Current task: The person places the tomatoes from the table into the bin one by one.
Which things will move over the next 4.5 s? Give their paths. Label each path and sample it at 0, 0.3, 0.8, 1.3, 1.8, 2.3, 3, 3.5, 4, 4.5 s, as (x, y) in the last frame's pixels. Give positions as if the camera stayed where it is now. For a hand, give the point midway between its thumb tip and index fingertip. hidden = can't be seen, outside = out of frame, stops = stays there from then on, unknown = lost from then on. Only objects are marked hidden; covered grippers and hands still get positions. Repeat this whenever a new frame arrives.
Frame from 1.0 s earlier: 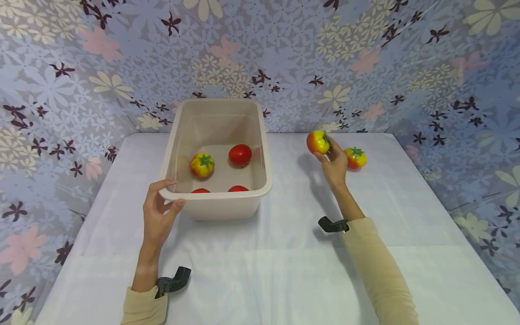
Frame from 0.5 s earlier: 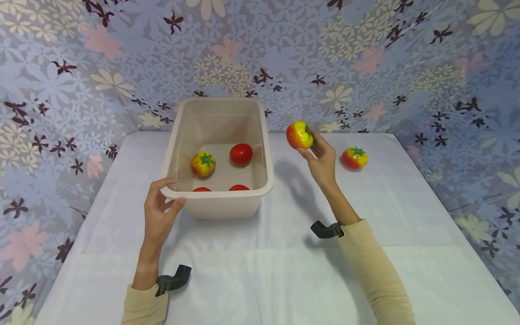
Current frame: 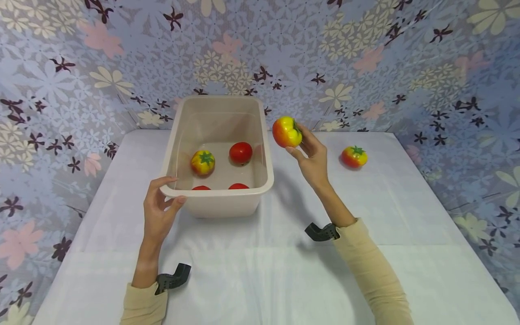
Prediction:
red and yellow tomato: (286, 133) (274, 132) (257, 136) (252, 138) (236, 166) stops
right hand: (297, 135) (286, 135) (270, 139) (265, 141) (280, 140) (315, 134) (343, 136) (357, 143) (364, 152) (363, 155)

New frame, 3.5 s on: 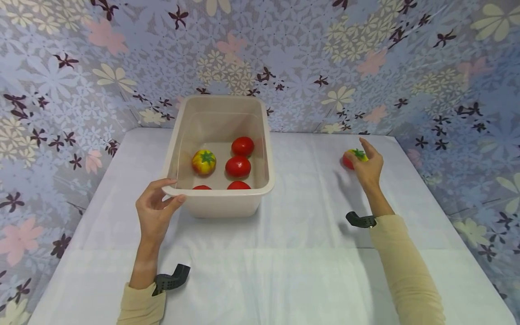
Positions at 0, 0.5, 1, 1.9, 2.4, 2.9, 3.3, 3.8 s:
red and yellow tomato: (354, 160) (354, 160) (355, 159) (349, 151) (330, 137) (311, 132) (293, 132) (266, 134)
right hand: (359, 145) (366, 154) (364, 157) (357, 150) (338, 139) (319, 134) (303, 134) (279, 135)

